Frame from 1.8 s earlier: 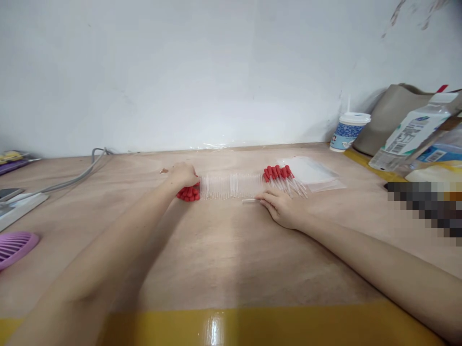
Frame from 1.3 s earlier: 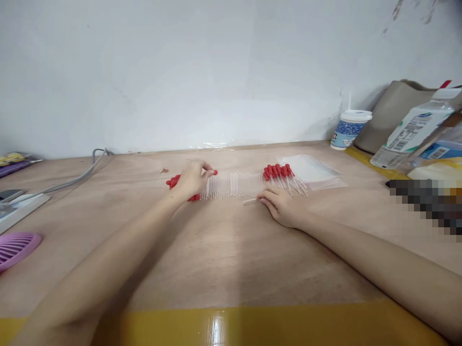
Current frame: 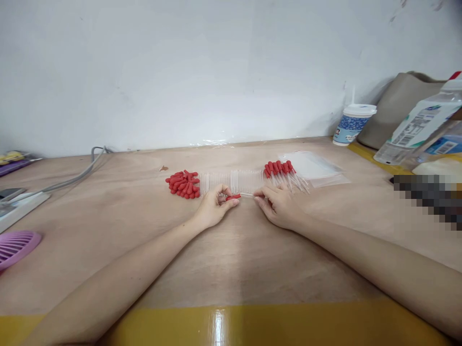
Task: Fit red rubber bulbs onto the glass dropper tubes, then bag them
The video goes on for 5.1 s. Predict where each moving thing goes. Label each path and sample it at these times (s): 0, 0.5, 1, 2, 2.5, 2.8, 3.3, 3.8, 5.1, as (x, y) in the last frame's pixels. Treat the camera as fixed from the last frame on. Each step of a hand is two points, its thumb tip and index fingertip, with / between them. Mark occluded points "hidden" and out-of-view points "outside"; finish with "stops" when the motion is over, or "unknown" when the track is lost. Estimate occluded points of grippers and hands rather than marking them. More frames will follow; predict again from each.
red rubber bulb: (233, 197) (233, 200) (233, 201) (235, 205) (235, 205) (257, 171) (286, 160) (281, 161) hidden
glass dropper tube: (251, 195) (251, 199) (251, 199) (253, 204) (253, 204) (271, 177) (296, 168) (287, 174) hidden
left hand: (239, 201)/(233, 196) (240, 203)/(241, 204) (242, 204)/(243, 201) (243, 209)/(244, 203) (243, 208)/(244, 202) (240, 205)/(238, 185) (242, 206)/(240, 189) unknown
right hand: (258, 198)/(255, 200) (256, 201)/(251, 202) (257, 198)/(251, 201) (256, 203)/(255, 208) (254, 205)/(253, 207) (273, 178)/(273, 180) (292, 166)/(293, 165) (288, 176)/(288, 170) (274, 175)/(277, 177)

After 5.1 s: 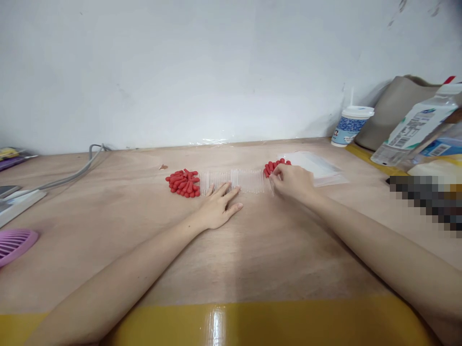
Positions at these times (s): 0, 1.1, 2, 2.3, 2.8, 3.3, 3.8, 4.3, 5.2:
red rubber bulb: hidden hidden hidden (201, 166) (227, 206) (234, 203) (235, 201) (237, 206) (237, 206)
right hand: (274, 175)/(277, 177) (263, 176)/(265, 176) (265, 196)/(264, 199) (266, 196)/(258, 194) (265, 196)/(261, 196) (259, 202)/(254, 201) (257, 203)/(252, 204) (258, 204)/(254, 206) (257, 205)/(256, 209)

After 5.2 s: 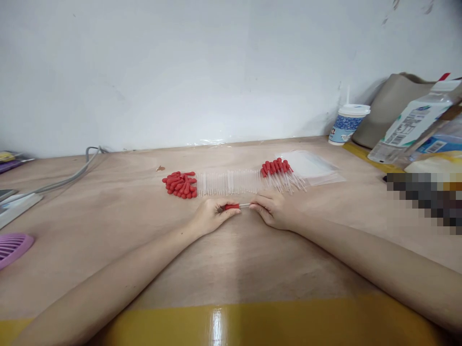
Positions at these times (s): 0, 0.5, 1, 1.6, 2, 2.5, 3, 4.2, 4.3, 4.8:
red rubber bulb: (232, 207) (232, 205) (252, 171) (250, 167) (258, 171) stops
glass dropper tube: (250, 206) (248, 204) (265, 181) (258, 178) (265, 183) hidden hidden (267, 182) stops
red rubber bulb: hidden hidden hidden hidden hidden hidden hidden (192, 185) (208, 189) (226, 204)
glass dropper tube: hidden hidden hidden hidden hidden hidden (255, 180) (252, 192) (253, 193) (252, 198)
left hand: (239, 211)/(240, 207) (239, 209)/(241, 204) (234, 206)/(235, 191) (233, 207)/(236, 203) (234, 206)/(236, 206) (234, 207)/(236, 207) (228, 199)/(223, 203) (196, 193)/(198, 183) (209, 198)/(216, 186) (232, 206)/(234, 203)
right hand: (253, 206)/(252, 209) (250, 205)/(252, 208) (264, 184)/(266, 192) (257, 173)/(259, 175) (260, 173)/(264, 177) (259, 178)/(261, 179) (259, 185)/(258, 185) (261, 195)/(255, 194) (260, 196)/(256, 197) (257, 200)/(254, 199)

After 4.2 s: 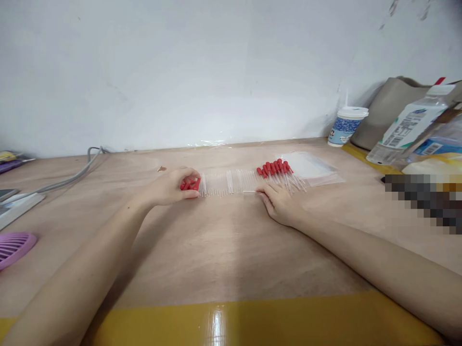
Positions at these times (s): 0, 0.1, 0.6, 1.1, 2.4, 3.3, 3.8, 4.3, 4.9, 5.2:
red rubber bulb: (194, 185) (210, 189) (227, 204) (232, 199) (234, 207) (234, 206) (261, 169) (258, 171) hidden hidden
glass dropper tube: (253, 192) (253, 193) (253, 198) (249, 199) (251, 206) (250, 205) (267, 181) (264, 182) hidden hidden
left hand: (198, 193)/(200, 183) (211, 198)/(218, 186) (233, 206)/(236, 203) (237, 202)/(237, 200) (243, 212)/(243, 208) (239, 208)/(243, 203) (235, 207)/(238, 206) (235, 207)/(238, 207) (235, 206)/(235, 207) (192, 175)/(193, 176)
right hand: (262, 195)/(256, 194) (261, 197)/(257, 197) (258, 200)/(254, 199) (255, 203)/(250, 202) (257, 206)/(253, 209) (252, 207)/(253, 211) (266, 173)/(268, 180) (260, 174)/(264, 180) (257, 177)/(259, 177) (262, 188)/(258, 186)

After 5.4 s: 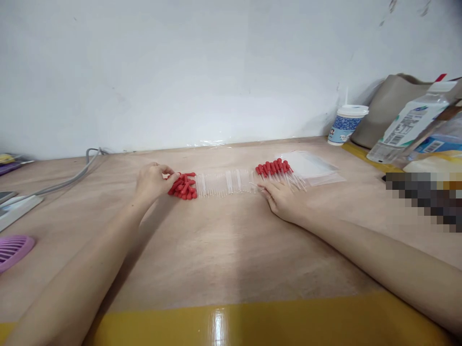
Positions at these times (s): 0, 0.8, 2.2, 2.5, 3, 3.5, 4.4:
red rubber bulb: (170, 176) (178, 173) (232, 196) (235, 197) (235, 199) (236, 202) (235, 206)
glass dropper tube: (257, 186) (257, 187) (253, 195) (252, 197) (251, 200) (251, 201) (251, 205)
left hand: (177, 174)/(172, 175) (177, 170)/(176, 172) (236, 197)/(229, 195) (237, 196)/(232, 193) (241, 202)/(240, 199) (242, 206)/(243, 202) (241, 209)/(244, 205)
right hand: (265, 192)/(258, 188) (263, 193)/(257, 189) (258, 198)/(255, 198) (256, 200)/(252, 199) (253, 204)/(249, 206) (255, 202)/(252, 203) (251, 206)/(251, 209)

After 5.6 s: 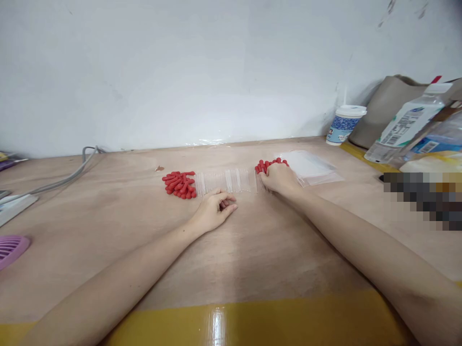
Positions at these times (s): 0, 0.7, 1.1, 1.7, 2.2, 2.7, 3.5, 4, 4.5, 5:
red rubber bulb: hidden hidden hidden hidden (191, 170) (220, 182) (231, 196) (233, 204) (230, 203) (232, 206)
glass dropper tube: hidden (254, 179) (260, 180) (257, 186) (254, 190) (252, 191) (249, 196) (249, 203) stops
left hand: (237, 206)/(237, 203) (236, 206)/(237, 206) (235, 206)/(237, 205) (200, 170)/(197, 172) (191, 175)/(193, 173) (220, 183)/(223, 175) (236, 202)/(235, 196) (238, 207)/(240, 206) (238, 207)/(239, 202) (239, 211)/(240, 205)
right hand: (262, 171)/(266, 177) (254, 179)/(258, 181) (264, 182)/(267, 185) (262, 191)/(261, 190) (257, 193)/(251, 191) (257, 194)/(252, 194) (252, 200)/(249, 200) (251, 203)/(247, 205) (256, 201)/(253, 201) (252, 203)/(251, 208)

